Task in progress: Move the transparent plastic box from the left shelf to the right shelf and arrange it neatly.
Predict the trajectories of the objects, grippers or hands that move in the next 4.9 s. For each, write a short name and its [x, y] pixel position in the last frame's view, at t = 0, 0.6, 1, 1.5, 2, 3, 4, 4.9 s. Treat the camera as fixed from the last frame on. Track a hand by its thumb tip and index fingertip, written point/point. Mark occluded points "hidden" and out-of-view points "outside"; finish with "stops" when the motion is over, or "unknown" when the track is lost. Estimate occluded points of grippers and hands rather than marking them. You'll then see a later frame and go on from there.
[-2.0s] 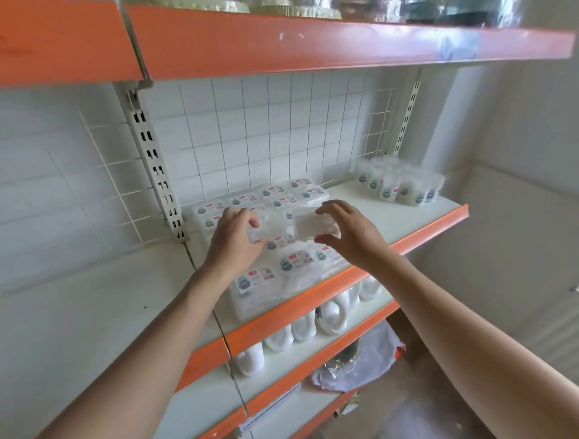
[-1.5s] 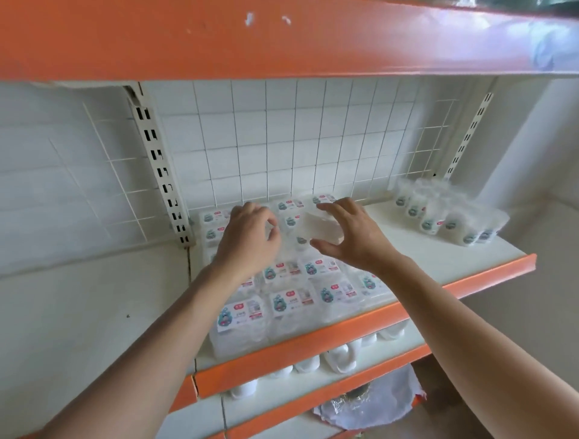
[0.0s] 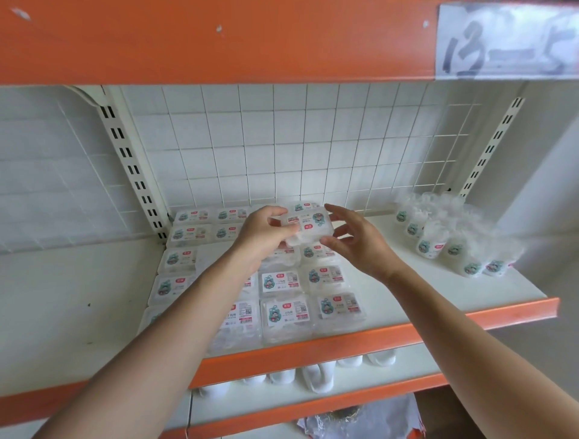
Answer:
transparent plastic box with label: [214, 256] [214, 256] [214, 256] [214, 256] [214, 256] [240, 233] [283, 234] [281, 233]
transparent plastic box with label: [306, 224] [319, 246] [323, 230] [321, 241] [319, 244] hidden hidden hidden
left hand: [298, 228]/[289, 210] [306, 223]/[306, 222] [302, 227]/[306, 233] [271, 256]/[282, 256] [275, 257]/[287, 248] [255, 250]/[243, 209] [271, 227]/[266, 210] [276, 229]/[270, 225]
right hand: [320, 238]/[324, 204] [317, 229]/[320, 209] [320, 251]/[321, 206] [327, 257]/[312, 223] [317, 258]/[307, 234] [259, 257]/[257, 225] [294, 255]/[289, 211] [293, 231]/[292, 211]

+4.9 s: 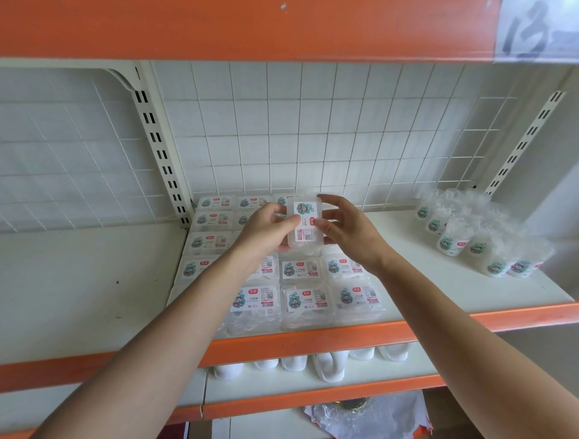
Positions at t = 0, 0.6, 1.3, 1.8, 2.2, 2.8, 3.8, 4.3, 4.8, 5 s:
transparent plastic box with label: [305, 222] [311, 242] [301, 264] [299, 268] stops
left hand: [299, 218]/[293, 213] [285, 231]/[287, 233] [278, 265]/[283, 253] [266, 261]/[259, 240] [132, 282]/[108, 242] outside outside outside outside outside
right hand: [316, 220]/[315, 201] [309, 263]/[303, 227] [307, 284]/[297, 260] [288, 275]/[281, 245] [175, 285]/[172, 235] outside outside outside outside outside

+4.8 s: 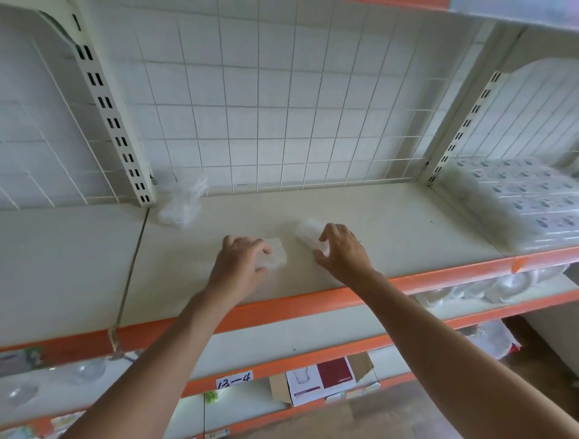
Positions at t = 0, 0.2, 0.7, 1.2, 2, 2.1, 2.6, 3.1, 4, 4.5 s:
transparent plastic box with label: [269, 254] [306, 257] [418, 245] [455, 229] [445, 225] stops
transparent plastic box with label: [314, 235] [342, 237] [475, 222] [525, 210] [562, 178] [576, 175] outside outside outside outside
left hand: [262, 267]/[265, 250] [310, 269]/[303, 244] [433, 251]/[428, 232] [466, 237]/[457, 219] outside/[550, 173] outside/[569, 170] outside outside outside outside
right hand: [317, 252]/[324, 239] [348, 253]/[352, 233] [491, 237]/[490, 216] [541, 226]/[539, 204] [574, 188]/[576, 160] outside outside outside outside outside

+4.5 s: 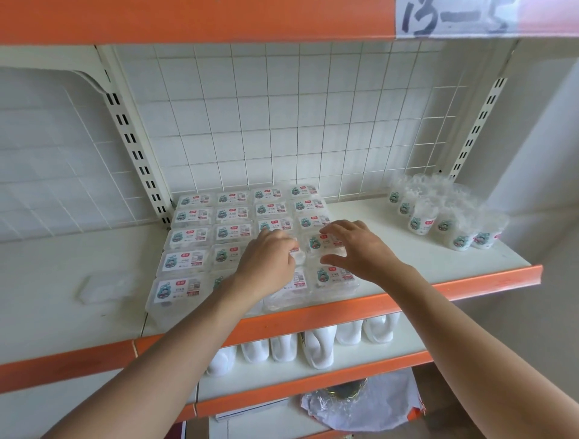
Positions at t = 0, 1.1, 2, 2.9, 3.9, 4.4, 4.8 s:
transparent plastic box with label: [109, 287] hidden [124, 243] [245, 225] [282, 235] [282, 258] [278, 268]
left hand: [284, 251]/[296, 243] [115, 259]/[122, 237] [120, 264]/[118, 221] [231, 223]/[241, 217] [275, 228]/[280, 224] [272, 236]/[279, 241] [258, 278]/[261, 252]
right hand: [321, 258]/[321, 228] [154, 264]/[159, 227] [126, 264]/[131, 213] [243, 247]/[251, 202] [297, 229]/[307, 215] [291, 278]/[292, 240] [287, 291]/[293, 255]

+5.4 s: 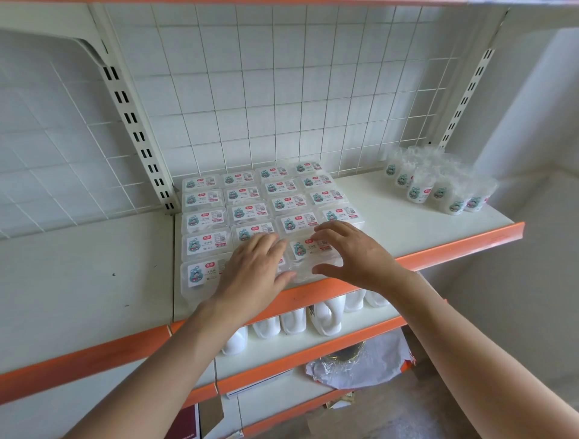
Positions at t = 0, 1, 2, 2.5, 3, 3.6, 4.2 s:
transparent plastic box with label: hidden outside outside outside outside outside [130, 283]
small clear plastic-wrapped round container: hidden outside outside outside outside outside [185, 285]
left hand: [290, 278]/[280, 249] [31, 314]/[2, 278] outside outside outside outside [102, 315]/[108, 274]
right hand: [313, 270]/[314, 241] [89, 296]/[83, 240] outside outside outside outside [122, 306]/[180, 259]

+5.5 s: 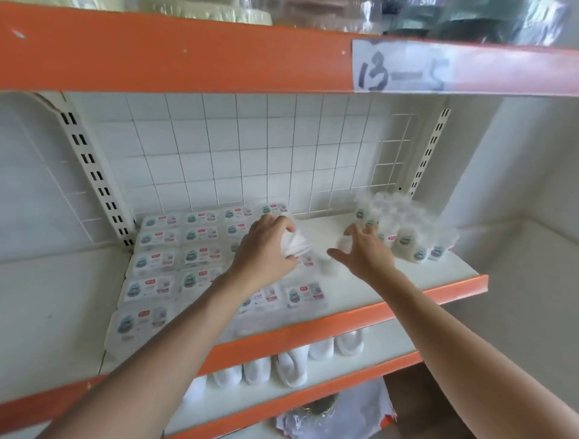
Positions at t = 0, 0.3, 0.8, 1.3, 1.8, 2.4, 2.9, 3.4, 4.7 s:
transparent plastic box with label: [294, 242] [308, 250] [311, 239] [305, 248] [309, 260] [315, 261] [309, 288] stops
small clear plastic-wrapped round container: [345, 247] [345, 259] hidden hidden hidden hidden [345, 260] [345, 260] [391, 240]
left hand: [291, 257]/[292, 230] [307, 264]/[303, 236] [325, 251]/[298, 216] [295, 246]/[287, 226] [299, 239]/[304, 229] [301, 244]/[302, 246] [275, 296]/[276, 287] [274, 334]/[279, 302] [390, 261]/[370, 232]
right hand: [329, 250]/[349, 234] [333, 251]/[344, 236] [324, 259]/[320, 215] [314, 274]/[307, 222] [310, 257]/[307, 225] [316, 278]/[310, 234] [310, 305]/[309, 270] [305, 303]/[305, 273] [379, 233]/[381, 226]

